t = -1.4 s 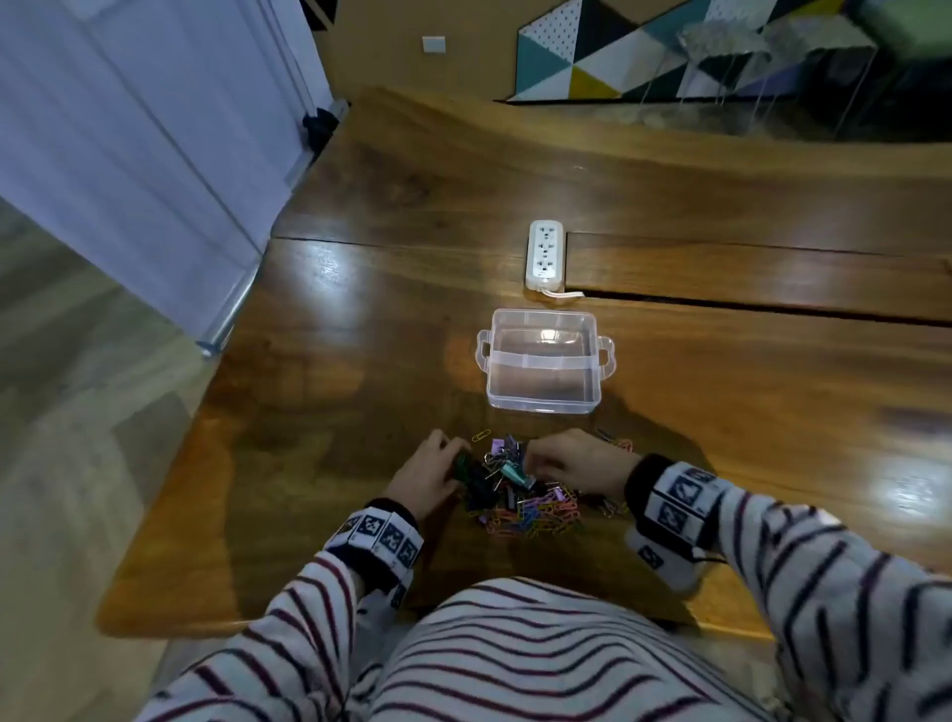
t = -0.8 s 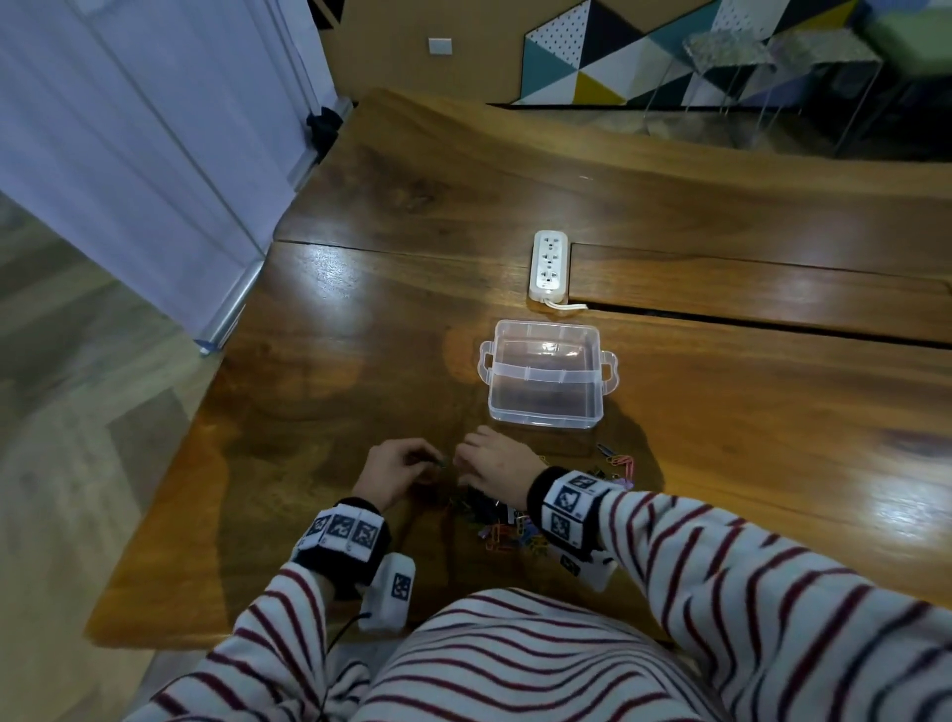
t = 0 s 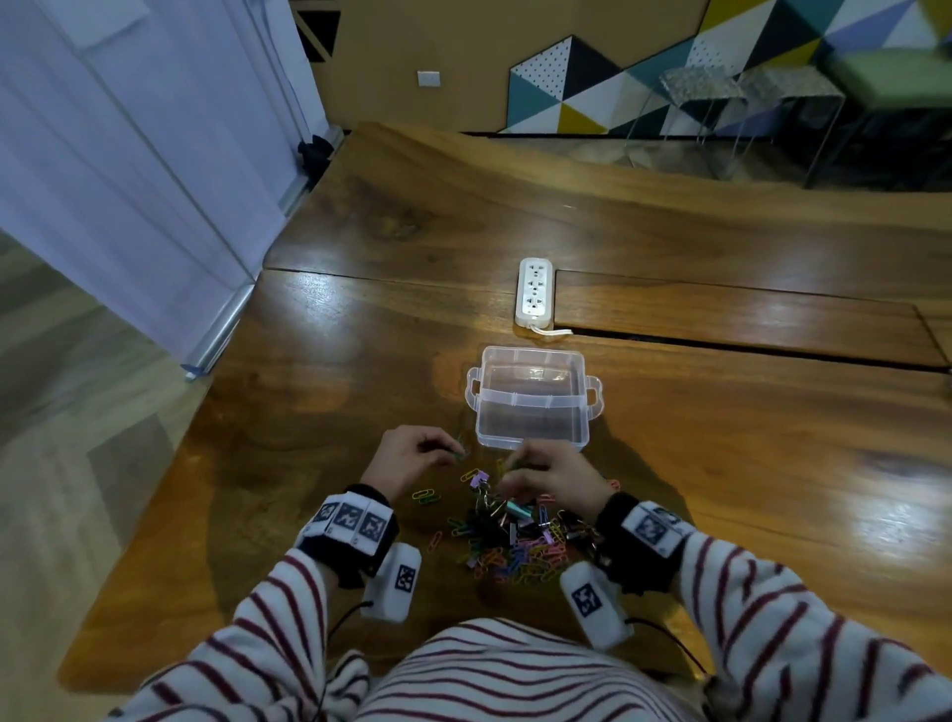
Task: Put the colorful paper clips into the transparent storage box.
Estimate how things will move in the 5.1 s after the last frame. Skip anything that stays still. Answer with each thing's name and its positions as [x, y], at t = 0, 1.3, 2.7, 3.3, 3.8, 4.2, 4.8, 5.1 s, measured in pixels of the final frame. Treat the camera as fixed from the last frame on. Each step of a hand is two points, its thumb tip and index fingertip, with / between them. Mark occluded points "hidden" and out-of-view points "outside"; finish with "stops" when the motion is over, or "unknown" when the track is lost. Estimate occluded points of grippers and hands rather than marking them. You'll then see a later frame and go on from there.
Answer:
left hand: [454, 455]/[465, 453] [437, 526]/[439, 487] [463, 451]/[468, 452] [451, 462]/[467, 448] [466, 530]/[470, 505] [446, 518]/[450, 513] [478, 421]/[483, 415] [472, 415]/[497, 401]
right hand: [504, 479]/[506, 475] [522, 404]/[502, 406] [531, 456]/[526, 450] [533, 414]/[511, 399] [497, 543]/[477, 499] [541, 513]/[529, 495] [495, 539]/[471, 532] [514, 521]/[501, 512]

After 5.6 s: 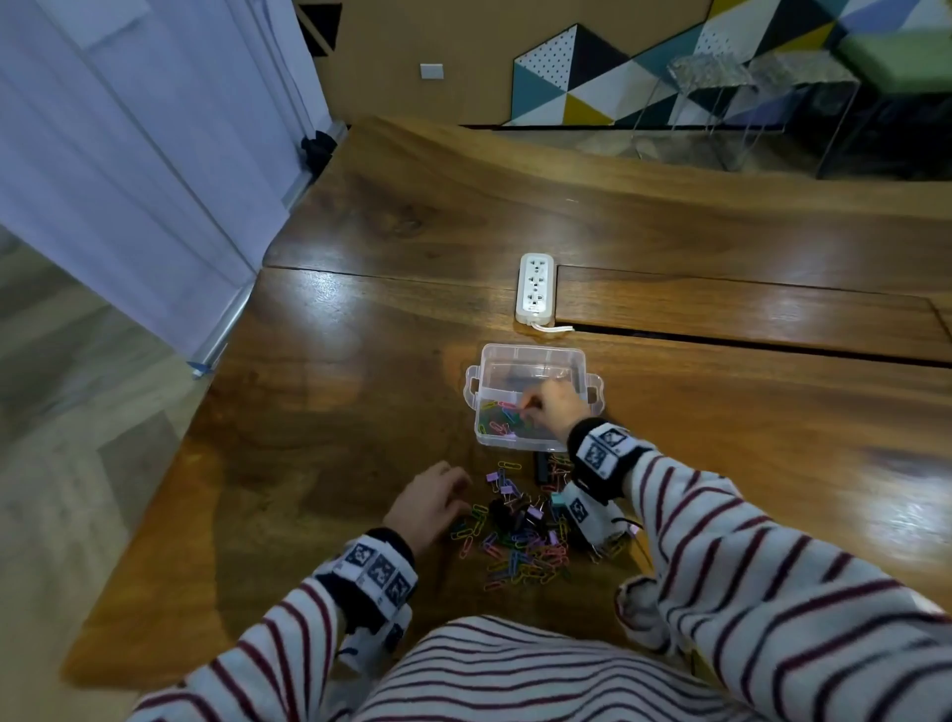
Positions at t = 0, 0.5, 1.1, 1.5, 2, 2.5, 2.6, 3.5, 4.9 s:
colorful paper clips: [524, 560] [524, 560] [524, 560] [524, 560] [524, 560] [524, 560] [524, 560] hidden [544, 421]
left hand: [464, 501]/[471, 479] [476, 529]/[482, 494] [471, 526]/[476, 513] [460, 472]/[464, 467] [484, 485]/[484, 481] [500, 408]/[503, 397] [493, 404]/[502, 395] [498, 593]/[515, 535] [486, 550]/[502, 533]
right hand: [526, 411]/[522, 407] [513, 419]/[512, 406] [560, 497]/[547, 487] [492, 559]/[470, 542] [507, 549]/[499, 542] [561, 445]/[561, 436] [556, 432]/[558, 424] [550, 560]/[524, 535] [551, 415]/[539, 409]

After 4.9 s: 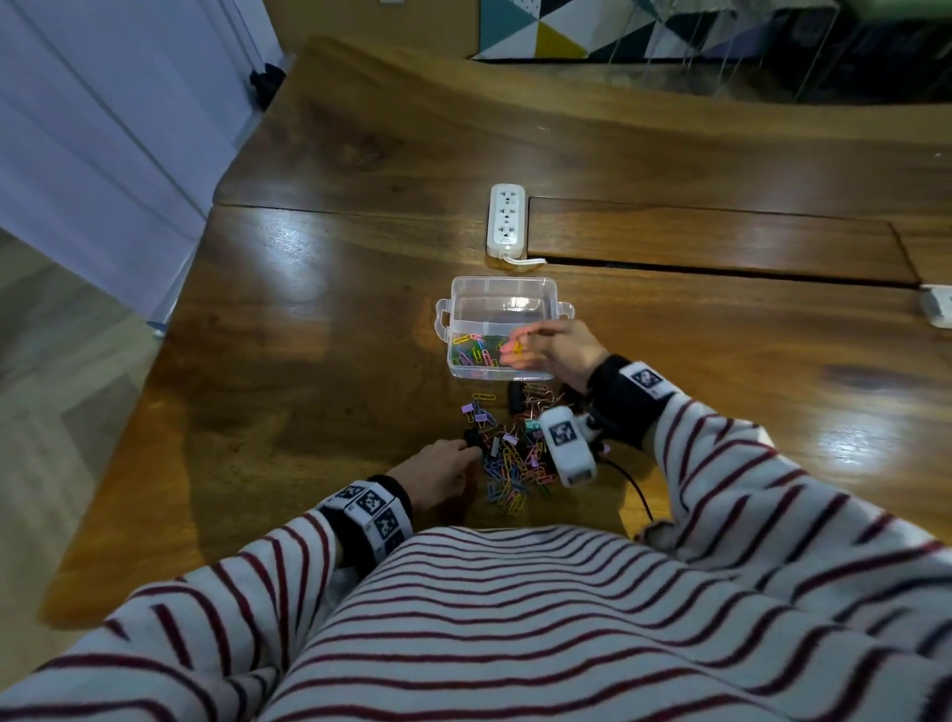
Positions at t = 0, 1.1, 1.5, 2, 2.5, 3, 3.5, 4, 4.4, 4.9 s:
colorful paper clips: [515, 347] [481, 354] stops
left hand: [462, 475]/[477, 460] [433, 395]/[439, 392] [486, 490]/[486, 449] [495, 488]/[496, 476] [459, 434]/[464, 427] [465, 353]/[474, 342] [476, 502]/[476, 467] [481, 485]/[501, 469] [476, 494]/[493, 467] [468, 408]/[467, 409]
right hand: [522, 341]/[510, 337] [515, 452]/[512, 447] [525, 395]/[526, 389] [500, 331]/[499, 317] [523, 472]/[499, 456] [518, 483]/[510, 476] [548, 398]/[549, 392] [522, 351]/[511, 349] [552, 481]/[525, 463] [533, 458]/[530, 449]

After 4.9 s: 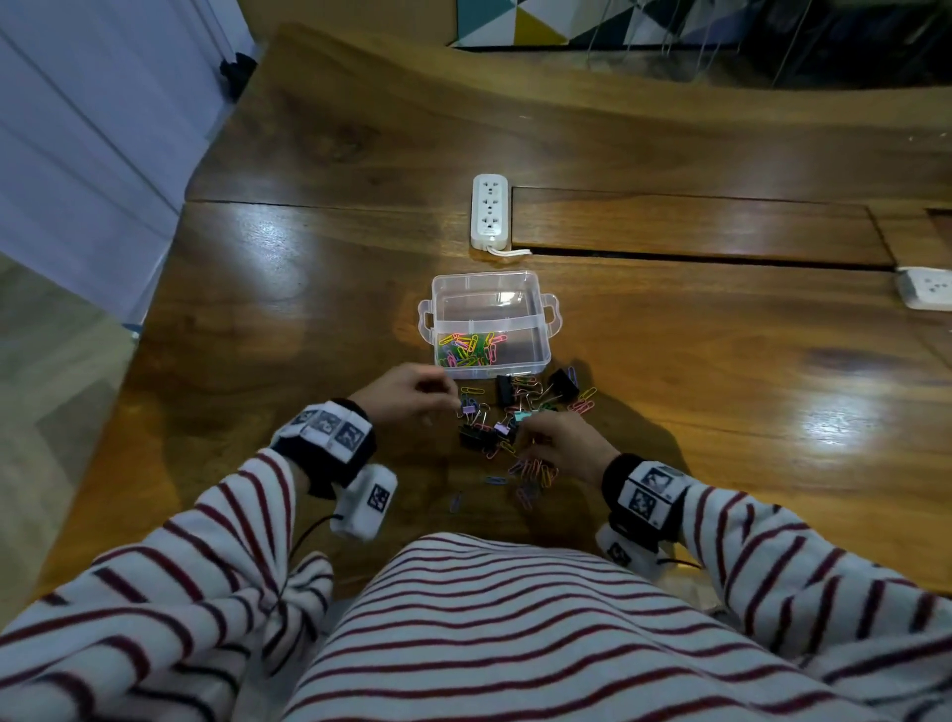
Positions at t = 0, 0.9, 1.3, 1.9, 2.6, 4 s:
left hand: [457, 403]/[456, 404] [452, 510]/[485, 482] [493, 482]/[519, 451] [475, 483]/[491, 465] [487, 487]/[501, 470] [476, 422]/[487, 420]
right hand: [524, 451]/[520, 442] [507, 344]/[490, 329] [558, 473]/[530, 449] [538, 461]/[531, 446] [550, 410]/[542, 403] [525, 463]/[519, 453]

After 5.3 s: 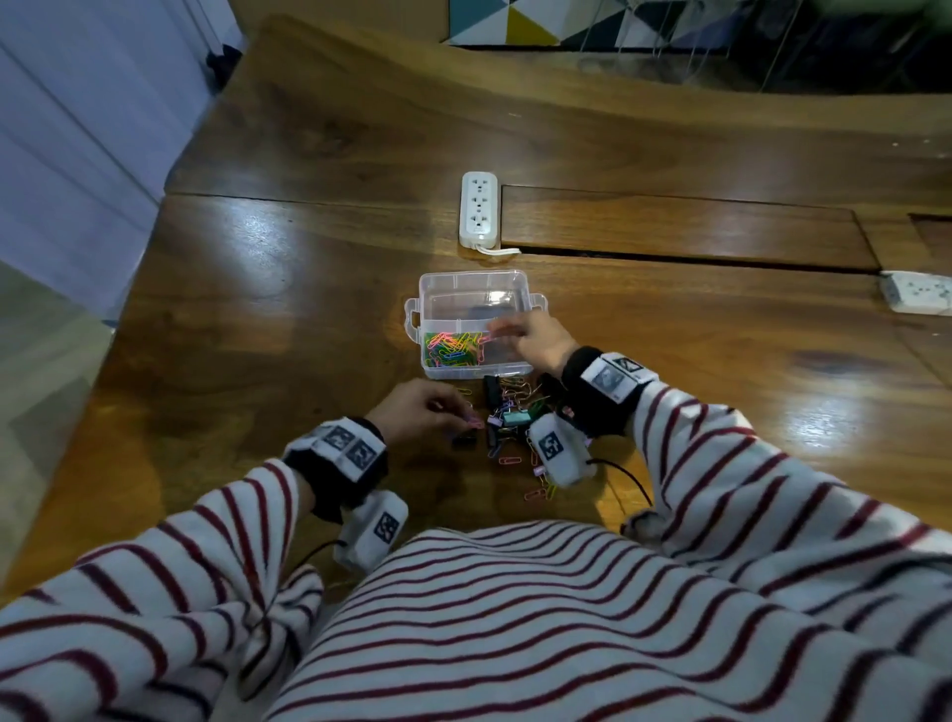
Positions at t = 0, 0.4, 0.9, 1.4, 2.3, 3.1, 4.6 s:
left hand: [465, 423]/[469, 419] [450, 352]/[458, 344] [480, 446]/[496, 441] [490, 456]/[507, 431] [477, 443]/[508, 423] [491, 453]/[513, 422] [450, 345]/[453, 337]
right hand: [510, 340]/[489, 328] [539, 446]/[525, 444] [548, 465]/[534, 448] [539, 447]/[541, 421] [568, 422]/[560, 417] [542, 447]/[538, 435] [546, 489]/[524, 474]

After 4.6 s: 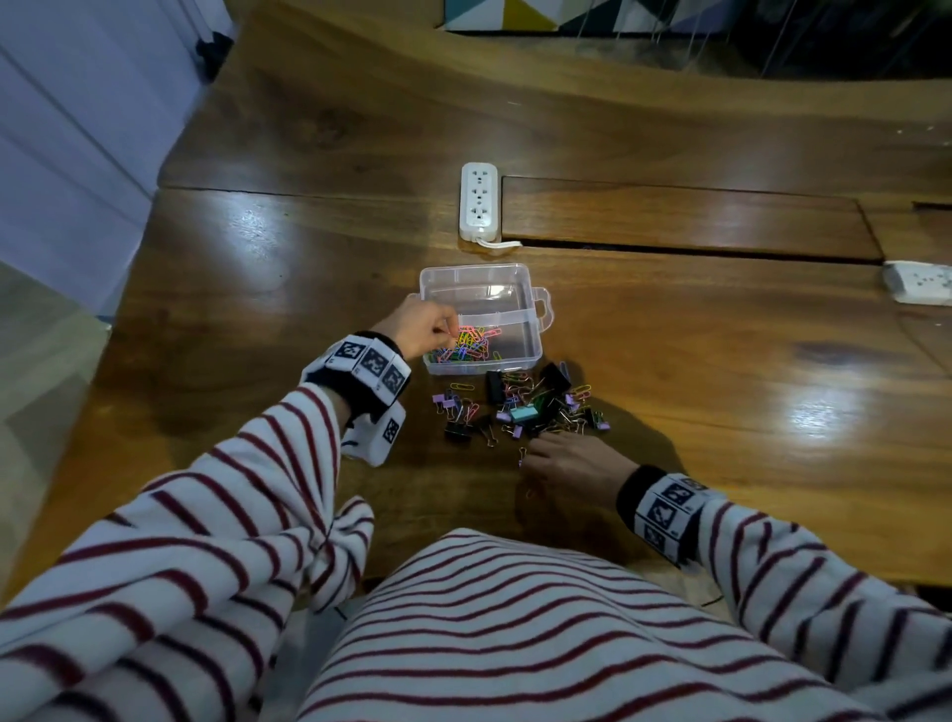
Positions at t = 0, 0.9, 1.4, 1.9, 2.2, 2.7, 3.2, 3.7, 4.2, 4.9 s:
large black binder clip: [494, 387] [494, 387] [494, 387] [494, 387] [494, 387] [494, 387] [494, 387] [478, 400] [479, 414] hidden
left hand: [452, 340]/[455, 333] [437, 400]/[442, 388] [442, 405]/[447, 383] [443, 414]/[447, 395] [451, 402]/[450, 388] [432, 331]/[451, 324] [443, 420]/[449, 405] [459, 379]/[464, 371] [483, 380]/[488, 379] [508, 401]/[515, 395]
right hand: [550, 484]/[528, 469] [512, 377]/[502, 369] [484, 363]/[474, 363] [470, 406]/[463, 398] [477, 396]/[473, 390] [525, 351]/[513, 353] [527, 396]/[517, 380] [510, 409]/[512, 396] [513, 412]/[505, 382] [545, 382]/[549, 376]

